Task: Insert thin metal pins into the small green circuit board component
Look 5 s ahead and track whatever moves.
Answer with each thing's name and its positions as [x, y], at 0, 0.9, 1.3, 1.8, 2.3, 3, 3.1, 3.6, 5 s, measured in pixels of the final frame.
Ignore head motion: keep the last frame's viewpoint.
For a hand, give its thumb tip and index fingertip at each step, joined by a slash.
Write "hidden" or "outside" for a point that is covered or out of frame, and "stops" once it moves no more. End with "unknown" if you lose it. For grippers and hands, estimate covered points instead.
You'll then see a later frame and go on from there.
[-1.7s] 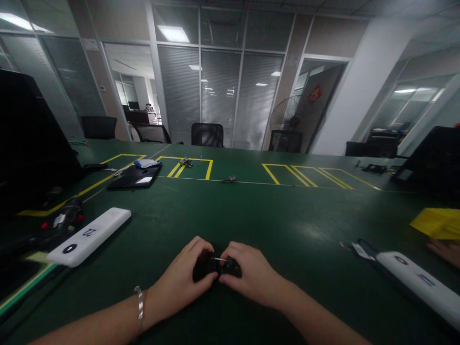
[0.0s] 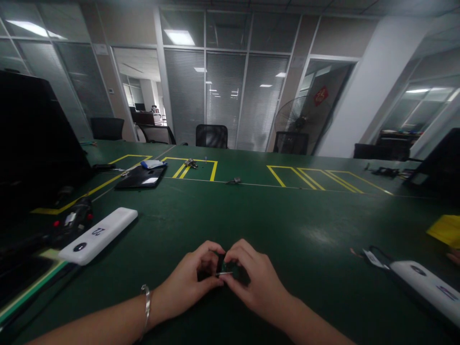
small dark-handled screwdriver: [235, 274] [239, 272] [241, 255] [241, 260] [239, 263] [236, 268] [236, 268] [235, 268] [239, 260]
small black plastic housing: [220, 264] [223, 262] [221, 251] [222, 254] [221, 262] [219, 268] [219, 267] [217, 268] [214, 253]
left hand: [224, 284]/[226, 259] [229, 273]/[231, 267] [220, 253]/[229, 241] [219, 259]/[232, 243] [220, 269]/[236, 258] [218, 277]/[230, 270] [218, 277]/[230, 269] [218, 276]/[227, 271] [217, 256]/[225, 250]
right hand: [227, 275]/[226, 268] [228, 277]/[227, 260] [234, 258]/[233, 252] [232, 262]/[230, 258] [230, 265]/[229, 263] [234, 272]/[227, 264] [234, 272]/[227, 264] [234, 272]/[227, 265] [233, 257]/[226, 261]

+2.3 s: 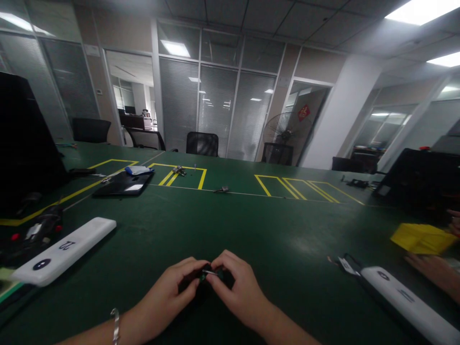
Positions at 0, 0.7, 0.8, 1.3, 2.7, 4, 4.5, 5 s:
small black plastic housing: [201, 275] [200, 281] [199, 280] [197, 282] [195, 265] [194, 269] [195, 270] [193, 265]
left hand: [200, 283]/[217, 269] [197, 291]/[210, 282] [198, 291]/[210, 282] [197, 290]/[207, 284] [198, 269]/[206, 262] [199, 275]/[208, 266] [200, 274]/[208, 264] [201, 275]/[196, 257]
right hand: [211, 277]/[210, 276] [215, 285]/[208, 277] [215, 285]/[208, 277] [214, 285]/[207, 278] [214, 268]/[208, 273] [211, 273]/[204, 280] [211, 272]/[204, 278] [209, 275]/[199, 274]

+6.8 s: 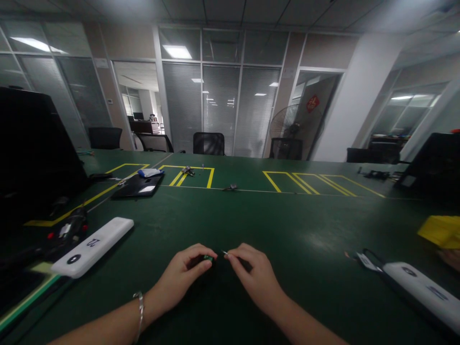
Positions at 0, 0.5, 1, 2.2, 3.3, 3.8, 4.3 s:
small dark-handled screwdriver: [238, 260] [238, 261] [235, 265] [234, 268] [231, 271] stops
small black plastic housing: [206, 258] [213, 270] [213, 277] [217, 266] stops
small green circuit board: [208, 258] [218, 266] [228, 275] [224, 265] [219, 267] stops
left hand: [212, 264]/[219, 260] [218, 285]/[233, 285] [226, 306]/[218, 280] [221, 287]/[228, 259] [222, 275]/[229, 260] [220, 273]/[225, 254] [220, 276]/[223, 257]
right hand: [230, 257]/[224, 262] [230, 257]/[224, 262] [237, 279]/[224, 266] [225, 277]/[223, 263] stops

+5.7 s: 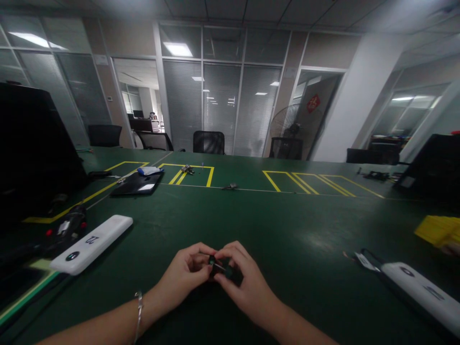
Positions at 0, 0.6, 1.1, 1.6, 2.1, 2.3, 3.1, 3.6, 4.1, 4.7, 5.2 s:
small dark-handled screwdriver: [228, 271] [234, 260] [234, 260] [234, 263] [234, 268] [233, 267] [234, 265] [234, 262] [232, 267] [231, 270] [237, 262]
small black plastic housing: [212, 262] [212, 257] [211, 256] [210, 257] [210, 262] [211, 262] [209, 258] [206, 254] [208, 263] [207, 268] [213, 261]
left hand: [218, 269]/[220, 260] [212, 260]/[221, 247] [211, 257]/[217, 250] [210, 260]/[218, 251] [213, 268]/[220, 256] [214, 269]/[220, 258] [214, 262]/[216, 254] [212, 265]/[213, 254] [212, 268]/[220, 257] [216, 271]/[224, 263] [214, 269]/[220, 259]
right hand: [221, 277]/[215, 263] [227, 257]/[224, 267] [227, 258]/[221, 263] [227, 260]/[221, 265] [223, 262]/[219, 273] [223, 264]/[219, 274] [225, 261]/[222, 271] [225, 258]/[221, 268] [224, 263]/[221, 273] [222, 266]/[220, 278] [227, 258]/[223, 268]

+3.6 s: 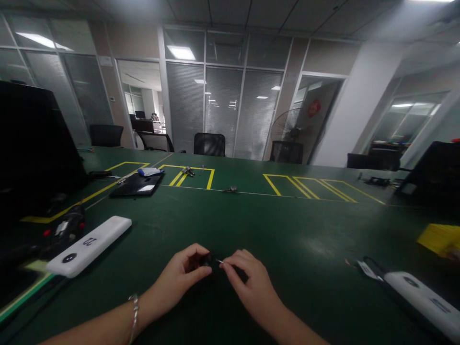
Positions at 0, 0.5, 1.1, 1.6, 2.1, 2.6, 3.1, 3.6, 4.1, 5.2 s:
small dark-handled screwdriver: [234, 268] [231, 274] [231, 277] [236, 269] [237, 268] [233, 270] [226, 295] [225, 289] [227, 287] [231, 280]
small black plastic housing: [206, 260] [207, 269] [206, 275] [212, 267] [207, 278] [202, 280] [204, 268] [206, 262] [208, 262] [213, 273]
small green circuit board: [207, 265] [207, 268] [208, 268] [209, 267] [215, 285] [222, 306] hidden hidden hidden [219, 273]
left hand: [211, 271]/[212, 260] [211, 274]/[220, 263] [215, 278]/[224, 270] [213, 275]/[220, 265] [214, 284]/[220, 284] [216, 295]/[213, 282] [206, 282]/[212, 260] [209, 274]/[212, 252] [209, 275]/[214, 253] [221, 296]/[223, 271]
right hand: [225, 265]/[220, 275] [224, 269]/[220, 280] [221, 272]/[219, 285] [227, 264]/[222, 274] [227, 262]/[223, 273] [225, 273]/[224, 274] [214, 317]/[223, 292] [217, 313]/[216, 279] [217, 315]/[220, 290] [217, 285]/[219, 275]

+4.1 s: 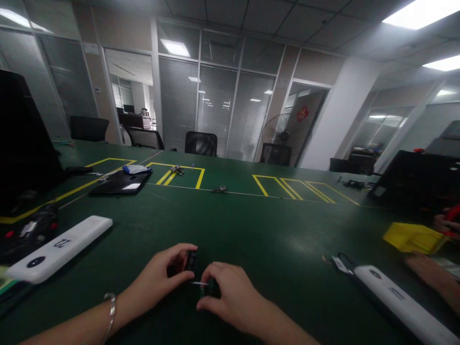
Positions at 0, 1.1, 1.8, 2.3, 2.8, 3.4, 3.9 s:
small black plastic housing: [191, 261] [196, 272] [197, 272] [197, 274] [195, 272] [193, 271] [193, 266]
small green circuit board: hidden [201, 272] [201, 273] [199, 276] [197, 273] [194, 270] [191, 263]
left hand: [192, 274]/[198, 252] [203, 294]/[206, 269] [202, 292]/[206, 268] [202, 293]/[206, 269] [201, 282]/[205, 270] [200, 277]/[201, 270] [194, 266]/[198, 258]
right hand: [198, 314]/[202, 288] [199, 283]/[202, 274] [199, 284]/[202, 273] [200, 285]/[201, 277] [199, 290]/[199, 280] [198, 290]/[195, 272] [198, 286]/[199, 266]

